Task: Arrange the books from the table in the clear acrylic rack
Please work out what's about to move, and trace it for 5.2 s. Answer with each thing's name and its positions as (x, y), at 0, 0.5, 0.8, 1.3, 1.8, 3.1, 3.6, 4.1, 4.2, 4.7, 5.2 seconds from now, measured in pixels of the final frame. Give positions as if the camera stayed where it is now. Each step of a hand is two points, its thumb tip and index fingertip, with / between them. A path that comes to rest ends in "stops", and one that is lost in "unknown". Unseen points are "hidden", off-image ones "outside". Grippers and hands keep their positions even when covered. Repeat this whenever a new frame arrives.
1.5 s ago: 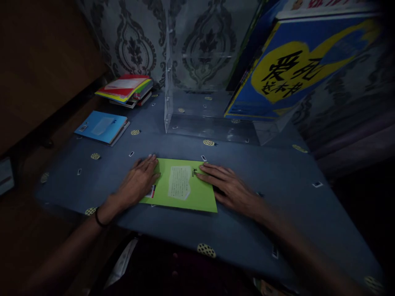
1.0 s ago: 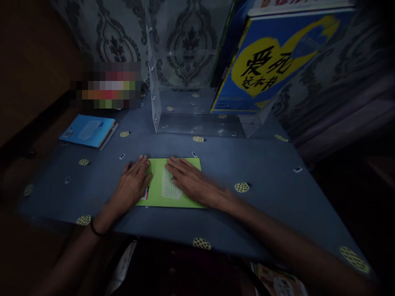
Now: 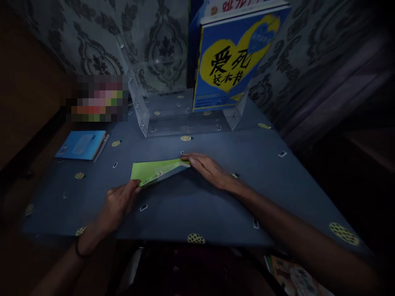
green paperback with girl on cover: (159, 171) (160, 166) (150, 178) (151, 173) (153, 173) (154, 172) (153, 173) (153, 173) (153, 171) (152, 173) (155, 169)
left hand: (138, 186)/(142, 187) (128, 160)/(129, 174) (139, 158)/(136, 165) (174, 188)/(168, 170) (172, 181)/(171, 174) (173, 182)/(172, 174) (162, 187)/(181, 177) (162, 184)/(178, 176) (154, 178)/(163, 171) (137, 182)/(136, 174) (170, 204)/(173, 189)
right hand: (189, 159)/(177, 161) (191, 162)/(184, 165) (186, 162)/(184, 162) (187, 164)/(184, 165) (188, 163)/(184, 165) (189, 163)/(185, 165) (189, 163)/(185, 165) (188, 164)/(183, 168) (185, 169)/(179, 174) (177, 167)/(168, 159) (179, 176)/(169, 172)

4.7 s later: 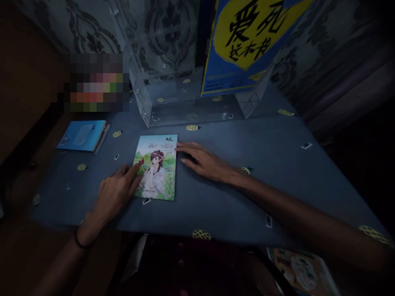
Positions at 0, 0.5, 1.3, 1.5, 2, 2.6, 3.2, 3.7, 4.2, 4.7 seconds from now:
left hand: (139, 175)/(139, 167) (175, 199)/(178, 184) (175, 192)/(177, 184) (176, 192)/(178, 184) (167, 197)/(181, 192) (175, 201)/(186, 192) (175, 199)/(184, 187) (172, 191)/(176, 186) (173, 190)/(176, 187) (175, 194)/(177, 188)
right hand: (182, 160)/(172, 151) (185, 170)/(173, 165) (188, 174)/(177, 173) (188, 176)/(176, 175) (188, 176)/(177, 175) (187, 177)/(176, 176) (173, 158)/(165, 152) (187, 181)/(178, 179) (186, 184)/(177, 182) (188, 181)/(178, 185)

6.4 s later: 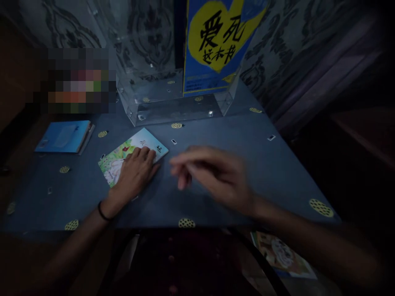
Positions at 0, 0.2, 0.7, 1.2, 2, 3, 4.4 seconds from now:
green paperback with girl on cover: (132, 159) (132, 158) (134, 155) (133, 155) (132, 161) (146, 176) (146, 173)
left hand: (156, 163)/(153, 159) (162, 155)/(157, 152) (160, 148)/(157, 152) (162, 154)/(159, 151) (137, 149)/(133, 140) (137, 158)/(136, 148) (154, 198)/(169, 193)

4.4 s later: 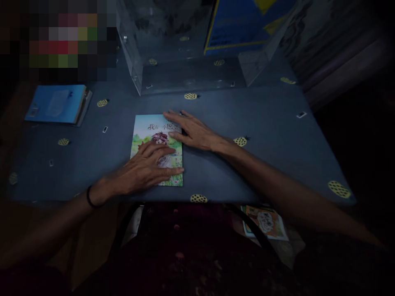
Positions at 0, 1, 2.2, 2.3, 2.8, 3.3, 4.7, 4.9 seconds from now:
green paperback with girl on cover: (157, 148) (157, 148) (157, 148) (158, 147) (165, 93) (166, 138) (169, 135) (169, 134)
left hand: (166, 175)/(183, 170) (135, 125)/(144, 113) (153, 139)/(148, 128) (155, 137)/(149, 124) (145, 97)/(142, 75) (139, 147)/(161, 139) (184, 169)/(202, 159) (184, 173)/(202, 163)
right hand: (168, 134)/(161, 114) (131, 183)/(122, 167) (169, 147)/(169, 125) (171, 146)/(172, 120) (195, 91)/(187, 81) (196, 150)/(181, 150) (177, 119)/(169, 106) (176, 120)/(169, 106)

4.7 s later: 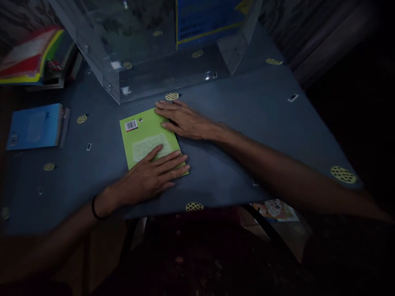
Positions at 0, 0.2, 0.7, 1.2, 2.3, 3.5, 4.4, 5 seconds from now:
green paperback with girl on cover: (153, 145) (153, 144) (154, 149) (155, 149) (151, 148) (145, 114) (163, 82) outside
left hand: (173, 179)/(191, 165) (174, 184)/(192, 170) (138, 133)/(137, 115) (132, 131)/(134, 118) (123, 170)/(149, 163) (133, 121)/(140, 117) (147, 97)/(145, 111) (178, 3)/(175, 1)
right hand: (160, 125)/(150, 112) (159, 127)/(150, 113) (161, 126)/(152, 112) (141, 138)/(134, 123) (159, 147)/(148, 133) (176, 115)/(166, 110) (195, 85)/(189, 89) outside

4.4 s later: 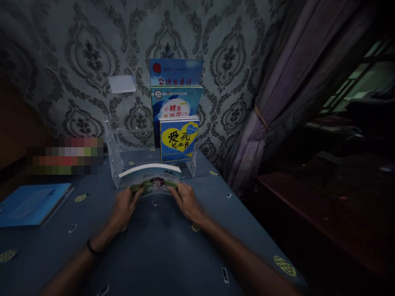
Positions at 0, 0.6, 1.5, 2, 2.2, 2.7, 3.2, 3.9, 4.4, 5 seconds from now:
green paperback with girl on cover: (152, 181) (178, 148) (181, 151) (178, 158) (178, 158) (179, 159) (180, 159) (180, 159) (183, 159) (185, 163)
left hand: (141, 189)/(137, 196) (162, 157)/(161, 155) (165, 160)/(165, 161) (164, 166)/(161, 168) (164, 166)/(161, 168) (165, 165)/(160, 167) (165, 164)/(161, 166) (164, 164)/(162, 166) (165, 166)/(161, 167) (165, 171)/(162, 172)
right hand: (169, 186)/(166, 186) (188, 152)/(189, 154) (189, 155)/(192, 157) (194, 160)/(193, 157) (194, 160)/(194, 155) (194, 162)/(196, 151) (195, 162)/(193, 151) (194, 163)/(193, 150) (192, 164)/(190, 160) (193, 167)/(191, 163)

